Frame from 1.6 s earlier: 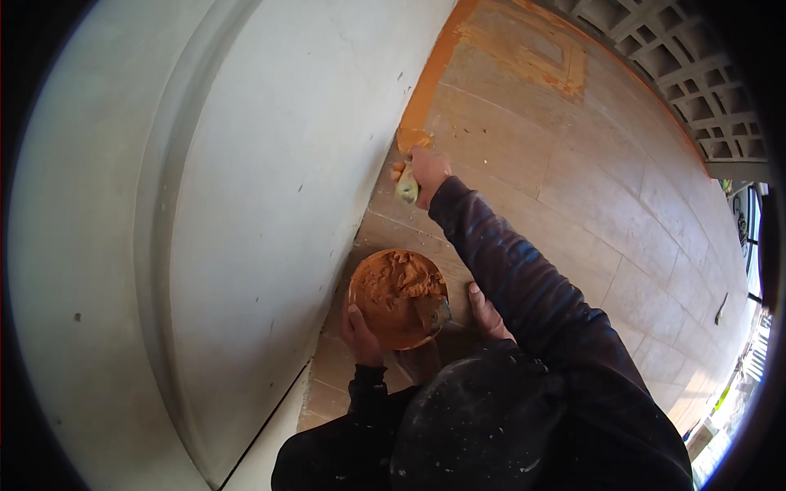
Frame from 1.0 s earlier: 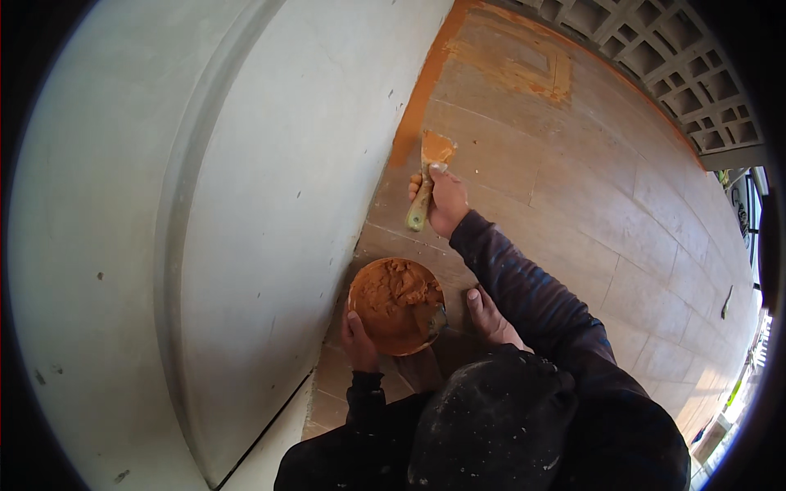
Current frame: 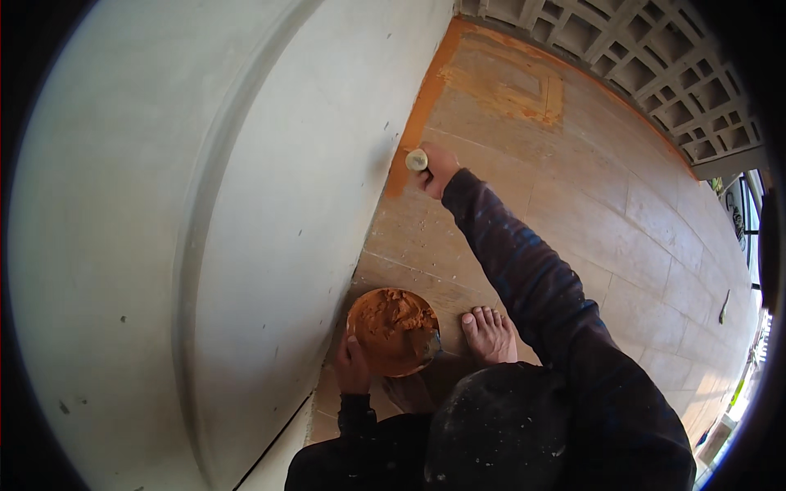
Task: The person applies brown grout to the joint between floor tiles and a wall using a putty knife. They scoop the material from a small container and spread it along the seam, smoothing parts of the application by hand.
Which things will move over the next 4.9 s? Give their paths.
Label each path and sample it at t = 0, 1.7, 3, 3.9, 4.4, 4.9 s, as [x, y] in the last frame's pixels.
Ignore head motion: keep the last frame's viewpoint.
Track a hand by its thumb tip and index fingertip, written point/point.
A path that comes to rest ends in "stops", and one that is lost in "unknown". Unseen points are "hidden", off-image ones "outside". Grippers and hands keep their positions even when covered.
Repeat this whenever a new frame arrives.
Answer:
putty knife with pale green handle: [414, 157] [460, 77] [435, 295] [462, 317] [439, 233] [395, 214]
round container of brown grout: [393, 333] [395, 307] [387, 339] [406, 345] [404, 342] hidden
left hand: [351, 338]/[349, 326] [631, 302]/[643, 273] [357, 326]/[351, 308] [365, 336]/[364, 316] [357, 340]/[361, 322] unknown
right hand: [421, 142]/[421, 147] [457, 69]/[460, 75] [442, 293]/[459, 295] [458, 315]/[475, 316] [440, 224]/[433, 237] [397, 204]/[391, 214]

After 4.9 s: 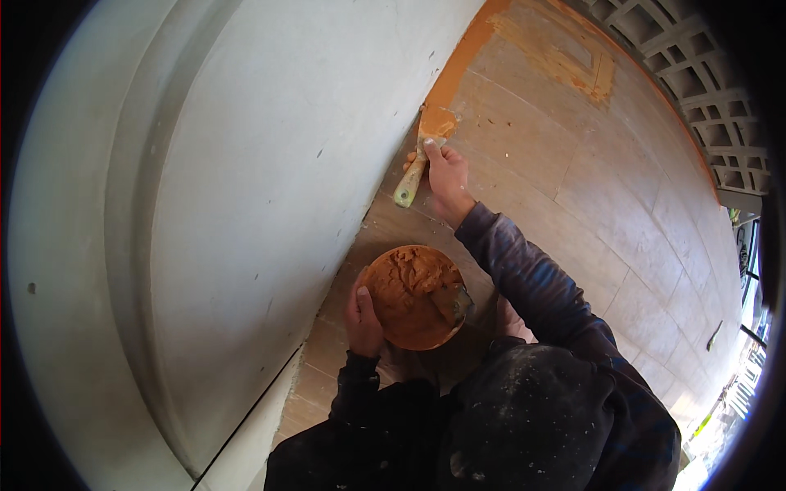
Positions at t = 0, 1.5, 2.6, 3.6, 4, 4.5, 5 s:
putty knife with pale green handle: [424, 151] [450, 134] [412, 155] [405, 176] [420, 164] [464, 128] [454, 125]
right hand: [427, 141]/[419, 151] [453, 123]/[440, 133] [420, 143]/[408, 157] [412, 161]/[406, 169] [426, 154]/[413, 168] [468, 121]/[484, 140] [453, 119]/[471, 141]

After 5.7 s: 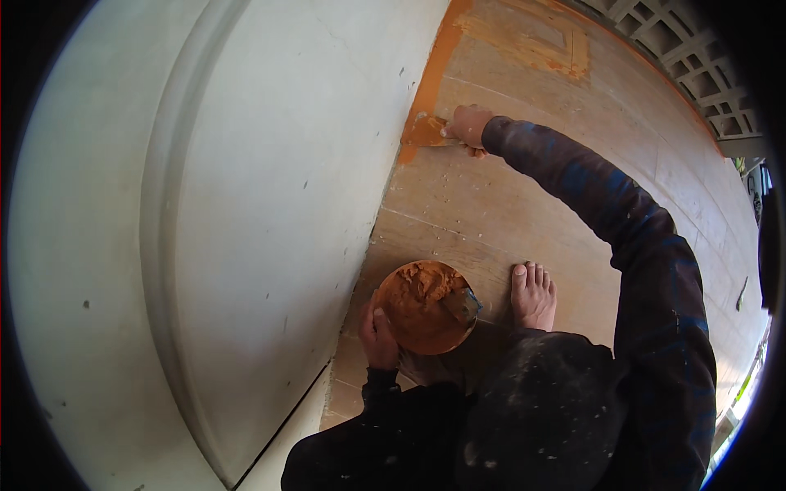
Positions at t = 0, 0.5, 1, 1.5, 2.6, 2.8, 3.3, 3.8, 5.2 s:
putty knife with pale green handle: [442, 133] [443, 137] [409, 173] [444, 122] [426, 120] [413, 155] [435, 106] [409, 162] [545, 143]
left hand: [379, 311]/[380, 295] [377, 313]/[381, 299] [380, 319]/[381, 304] [378, 311]/[379, 296] [374, 317]/[374, 301] [376, 315]/[378, 299] [374, 315]/[376, 301] [372, 317]/[373, 303] [445, 151]/[451, 128]
right hand: [443, 131]/[461, 143] [442, 127]/[433, 138] [410, 160]/[407, 167] [449, 112]/[435, 118] [426, 106]/[415, 109] [410, 143]/[404, 144] [440, 91]/[434, 93] [413, 142]/[410, 145] [549, 132]/[542, 137]

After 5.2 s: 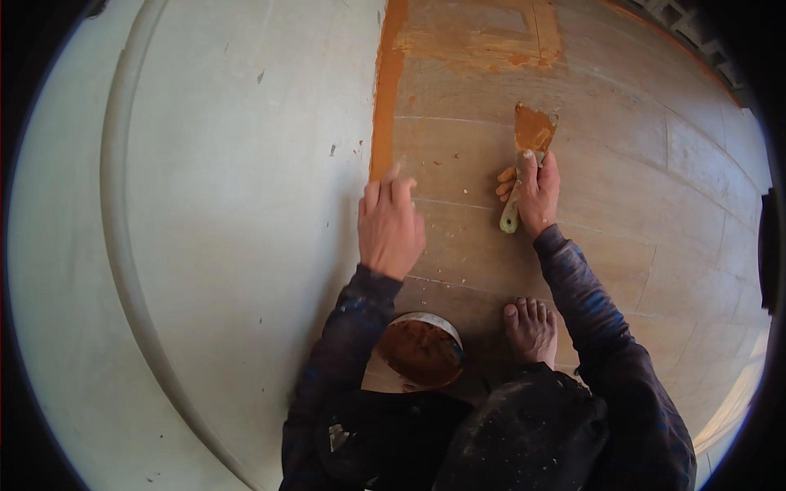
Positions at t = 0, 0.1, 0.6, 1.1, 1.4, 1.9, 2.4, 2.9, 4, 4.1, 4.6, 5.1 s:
putty knife with pale green handle: [526, 163] [525, 164] [528, 168] [526, 168] [527, 165] [525, 163] [527, 165] [528, 164] [473, 197] [461, 206] [472, 316] [471, 308]
left hand: [408, 207]/[408, 183] [420, 156]/[419, 133] [395, 112]/[394, 99] [390, 164]/[390, 154] [387, 201]/[385, 193] [387, 239]/[385, 234] [393, 185]/[390, 175] [391, 184]/[375, 146] [386, 284]/[373, 263] [390, 293]/[378, 275] [386, 329]/[380, 306] [392, 355]/[389, 342]
right hand: [527, 151]/[522, 155] [528, 154]/[522, 157] [531, 162]/[525, 162] [529, 158]/[522, 158] [529, 157]/[522, 156] [528, 155]/[522, 152] [530, 157]/[525, 155] [528, 156]/[521, 151] [478, 177]/[470, 186] [463, 185]/[454, 196] [473, 319]/[487, 307] [487, 316]/[487, 305]

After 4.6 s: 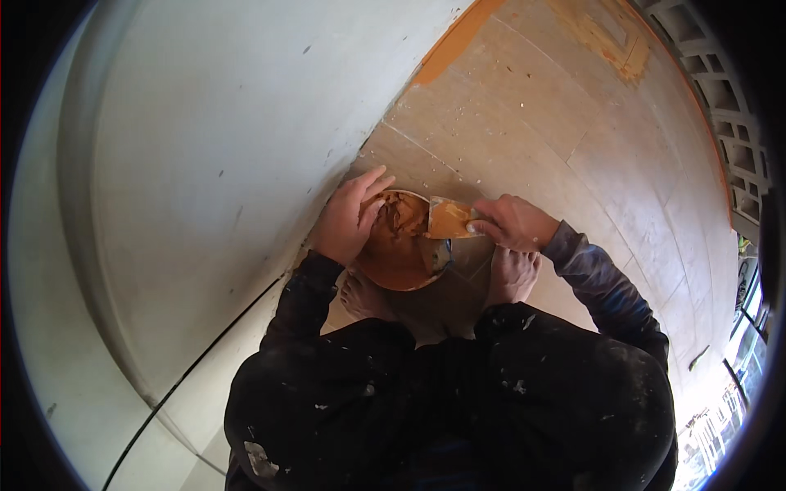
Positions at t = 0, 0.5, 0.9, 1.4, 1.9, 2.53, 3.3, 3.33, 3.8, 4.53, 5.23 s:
putty knife with pale green handle: [473, 222] [490, 206] [478, 231] [515, 147] [473, 37] [467, 55] [490, 44] [495, 38] [513, 2] [514, 24] [485, 20]
round container of brown grout: [399, 239] [413, 244] stops
left hand: [371, 199]/[377, 170] [362, 235]/[369, 215] [361, 248]/[371, 228] [361, 252]/[367, 230] [341, 273]/[336, 251] [343, 270]/[338, 245] [340, 269]/[335, 245] [340, 269]/[334, 245] [336, 270]/[330, 246] stops
right hand: [476, 224]/[489, 221] [507, 219]/[507, 210] [495, 246]/[476, 221] [508, 155]/[499, 136] [480, 25]/[475, 24] [472, 38]/[467, 44] [484, 32]/[481, 35] [492, 26]/[489, 29] [520, 18]/[517, 13] [527, 35]/[515, 12] [485, 8]/[474, 6]

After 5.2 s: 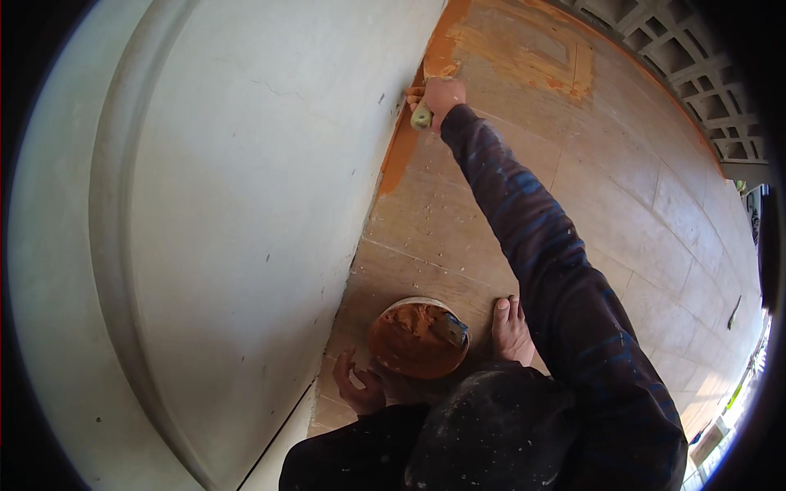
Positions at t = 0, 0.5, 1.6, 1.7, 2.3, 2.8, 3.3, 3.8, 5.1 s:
putty knife with pale green handle: [431, 95] [441, 108] [410, 173] [422, 140] [412, 176] [463, 301] [456, 315] [449, 306] [400, 232]
left hand: [358, 370]/[346, 352] [358, 363]/[346, 345] [362, 355]/[351, 341] [363, 354]/[354, 341] [371, 348]/[366, 344] [378, 331]/[373, 316] [383, 327]/[384, 303] [371, 338]/[377, 316] unknown
right hand: [427, 83]/[417, 84] [438, 97]/[431, 98] [409, 159]/[404, 157] [416, 129]/[411, 128] [408, 163]/[403, 165] [477, 307]/[475, 306] [475, 329]/[463, 309] [471, 319]/[459, 303] [396, 224]/[390, 228]

